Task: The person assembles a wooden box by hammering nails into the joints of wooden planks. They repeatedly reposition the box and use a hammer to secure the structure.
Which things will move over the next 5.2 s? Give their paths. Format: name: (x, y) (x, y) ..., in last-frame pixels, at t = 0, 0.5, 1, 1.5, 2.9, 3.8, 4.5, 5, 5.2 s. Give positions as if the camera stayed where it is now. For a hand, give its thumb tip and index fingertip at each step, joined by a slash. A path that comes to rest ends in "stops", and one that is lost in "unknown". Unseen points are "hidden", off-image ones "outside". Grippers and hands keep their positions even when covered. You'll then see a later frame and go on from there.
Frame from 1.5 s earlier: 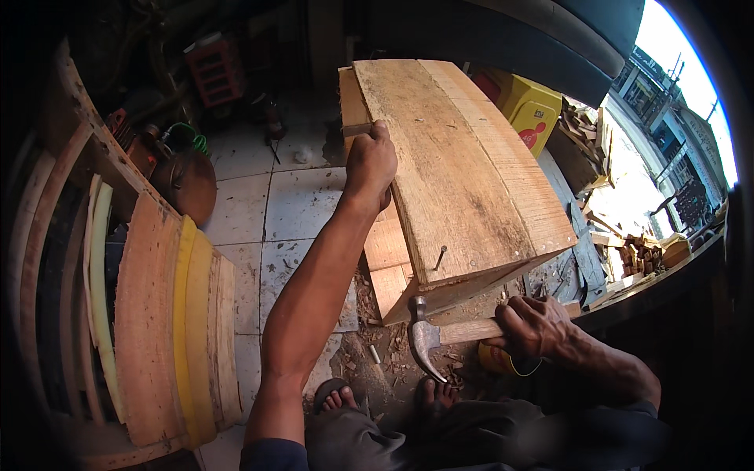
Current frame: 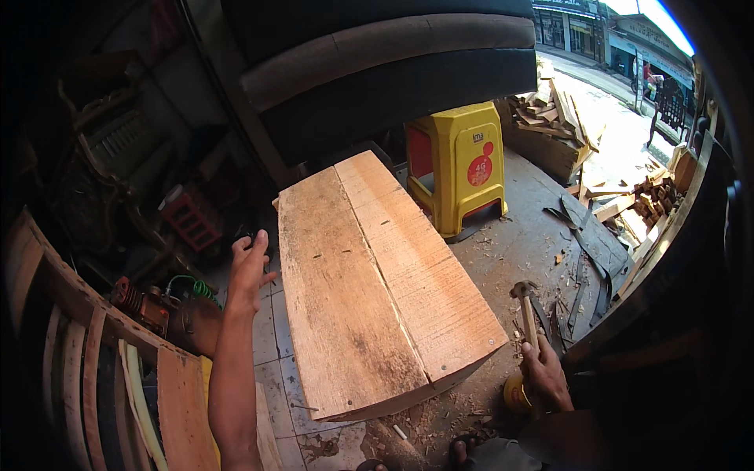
claw hammer with wooden handle: (529, 326) (411, 216) (409, 199) (572, 209) (477, 402) hidden hidden (433, 407) hidden
wooden plank box: (371, 288) (343, 306) (349, 308) (398, 270) (402, 267) (423, 239) (417, 250) (426, 243) (417, 248)
left hand: (259, 233)/(249, 243) (264, 192)/(282, 198) (264, 193)/(280, 199) (276, 181)/(282, 187) (289, 178)/(291, 180) (299, 167)/(297, 173) stops
right hand: (521, 340)/(518, 344) (423, 204)/(418, 225) (415, 200)/(411, 218) (567, 252)/(559, 249) (492, 429)/(496, 405) (496, 464)/(526, 402) outside/(504, 431) (467, 470)/(516, 430) (467, 438)/(522, 416)

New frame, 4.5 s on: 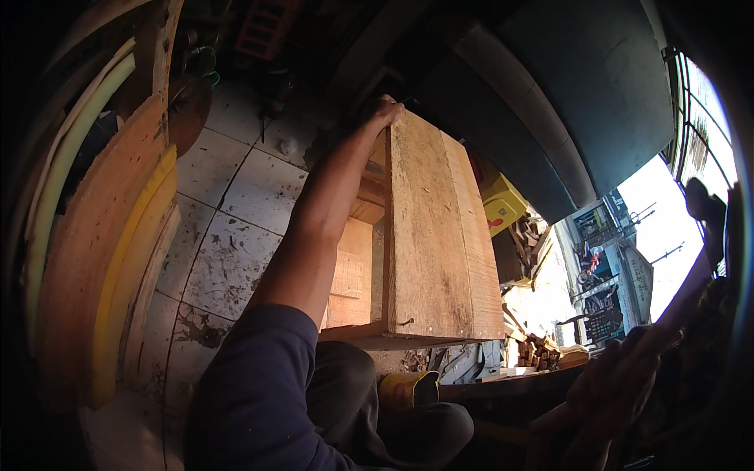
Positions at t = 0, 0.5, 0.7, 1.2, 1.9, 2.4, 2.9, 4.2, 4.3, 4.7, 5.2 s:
claw hammer with wooden handle: (681, 306) (480, 354) (652, 365) (494, 359) hidden hidden hidden hidden hidden hidden hidden
wooden plank box: (415, 235) (426, 238) (418, 235) (433, 242) (403, 238) (393, 263) (406, 204) (451, 250) (457, 253) (458, 275) (465, 271)
left hand: (412, 105)/(400, 104) (415, 106)/(402, 105) (414, 103)/(402, 103) (418, 105)/(405, 104) (396, 101)/(390, 102) (269, 90)/(269, 99) (249, 95)/(257, 101) (407, 219)/(404, 196) (407, 214)/(406, 195) (377, 187)/(362, 174) (374, 188)/(352, 175)
right hand: (572, 363)/(569, 366) (510, 402)/(528, 388) (546, 368)/(551, 374) (510, 392)/(523, 379) (383, 460)/(391, 459) (360, 404)/(394, 359) (434, 279)/(443, 261) (421, 315)/(466, 290) (427, 316)/(465, 290) (451, 365)/(448, 365) (405, 369)/(398, 378)

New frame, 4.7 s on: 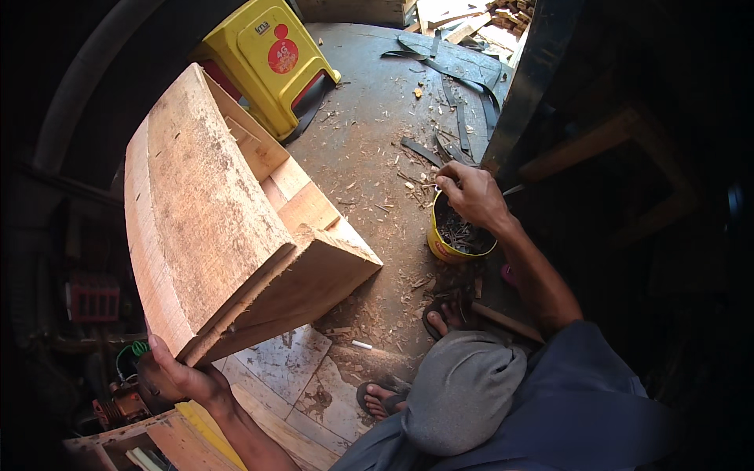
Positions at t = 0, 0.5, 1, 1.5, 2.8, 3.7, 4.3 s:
wooden plank box: (236, 224) (228, 220) (214, 226) (201, 224) stops
metal nail: hidden hidden hidden hidden hidden (392, 323) (243, 251)
left hand: (148, 341)/(154, 314) (148, 349)/(155, 328) (161, 360)/(153, 341) (197, 409)/(167, 395) (359, 355)/(357, 339) (402, 340)/(388, 305) (262, 275)/(251, 253)
right hand: (433, 182)/(435, 180) (436, 206)/(445, 215) (442, 213)/(451, 219) (444, 211)/(448, 215) (476, 222)/(480, 224) (451, 240)/(454, 241) (452, 293)/(450, 276)

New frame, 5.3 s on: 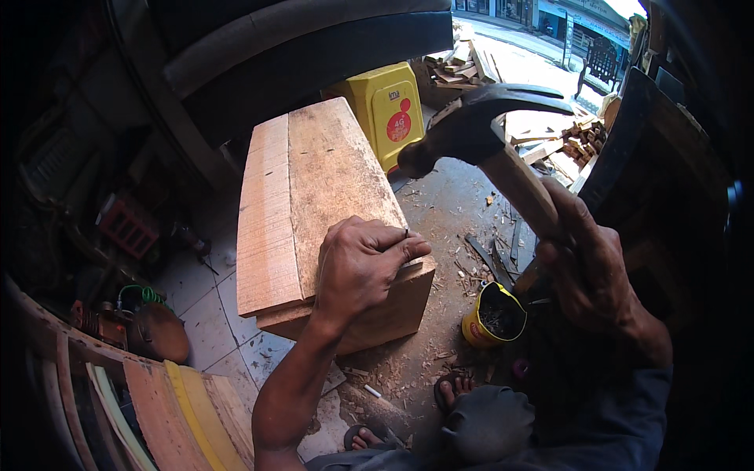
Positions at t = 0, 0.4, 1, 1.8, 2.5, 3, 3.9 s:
claw hammer with wooden handle: (524, 194) (513, 205) (469, 235) (423, 237) (567, 156) (607, 114) (514, 218)
wooden plank box: (328, 218) (328, 218) (328, 218) (333, 227) (323, 234) (336, 231) (330, 233)
metal nail: (408, 234) (408, 235) (419, 246) stops
left hand: (417, 244)/(419, 242) (416, 251)/(424, 249) (225, 238)/(211, 231) (260, 260)/(262, 258) (256, 262)/(262, 260) (268, 259)/(271, 256) (261, 264)/(266, 260)
right hand: (538, 256)/(526, 187) (537, 253)/(522, 193) (448, 281)/(448, 244) (399, 283)/(403, 254) (555, 217)/(552, 167) (591, 193)/(579, 152) (530, 264)/(523, 228)

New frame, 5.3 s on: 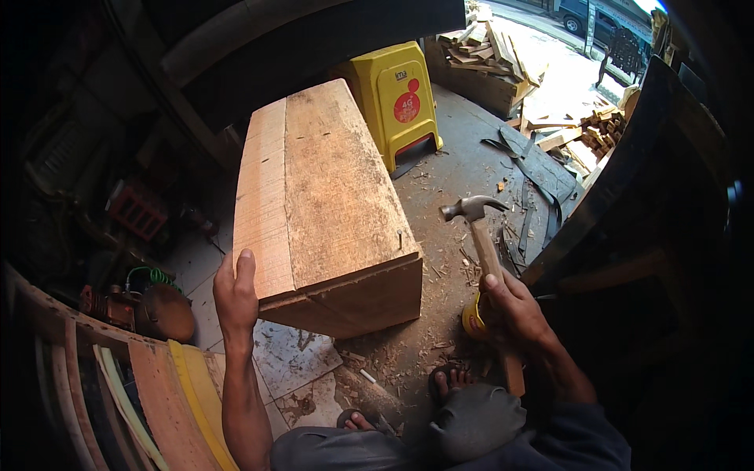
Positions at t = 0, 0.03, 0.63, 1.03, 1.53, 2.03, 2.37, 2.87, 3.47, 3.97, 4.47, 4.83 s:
claw hammer with wooden handle: (490, 265) (500, 259) (490, 283) (487, 264) (478, 265) (442, 296) (489, 308) (471, 250) (474, 269) (678, 156) (434, 265) (471, 248)
left hand: (243, 250)/(253, 253) (243, 250)/(252, 254) (244, 253)/(241, 232) (295, 266)/(270, 243) (279, 270)/(269, 245) (278, 270)/(269, 243) (277, 273)/(269, 246) (280, 273)/(272, 244) (283, 273)/(275, 249) (291, 266)/(282, 240) (293, 268)/(283, 246) (299, 268)/(289, 245)
right hand: (484, 283)/(479, 294) (487, 285)/(479, 293) (466, 308)/(463, 302) (472, 312)/(471, 306) (467, 319)/(469, 312) (452, 321)/(451, 304) (462, 340)/(469, 325) (490, 301)/(476, 312) (459, 313)/(455, 317) (672, 210)/(626, 188) (517, 279)/(534, 252) (542, 254)/(563, 244)

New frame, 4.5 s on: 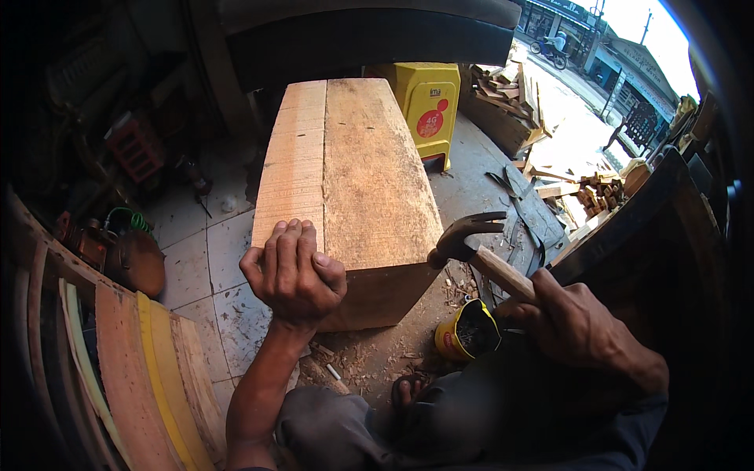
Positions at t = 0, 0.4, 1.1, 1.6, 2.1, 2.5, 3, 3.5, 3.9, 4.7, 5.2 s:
claw hammer with wooden handle: (509, 277) (522, 270) (520, 283) (620, 248) (401, 390) (428, 373) (428, 373) (428, 373) (378, 387) (525, 328) (461, 257)
wooden plank box: (349, 206) (357, 206) (366, 203) (346, 207) (371, 197) (379, 219) (372, 196) (358, 207) stops
metal nail: hidden hidden hidden hidden hidden hidden hidden (443, 355) (408, 319) (346, 260) (360, 248)
left hand: (312, 253)/(304, 228) (319, 254)/(310, 229) (331, 251)/(319, 233) (329, 250)/(316, 233) (353, 264)/(321, 232) (381, 266)/(348, 217) (377, 257)/(352, 221) (433, 365)/(442, 339) (406, 328)/(406, 305) (357, 242)/(349, 237) (358, 240)/(351, 238)
right hand: (522, 307)/(537, 288) (545, 290)/(561, 286) (543, 295)/(562, 287) (547, 281)/(566, 277) (392, 398)/(403, 392) (450, 345)/(452, 345) (462, 322)/(461, 327) (442, 353)/(445, 347) (398, 388)/(399, 370) (509, 352)/(508, 331) (498, 305)/(494, 249)

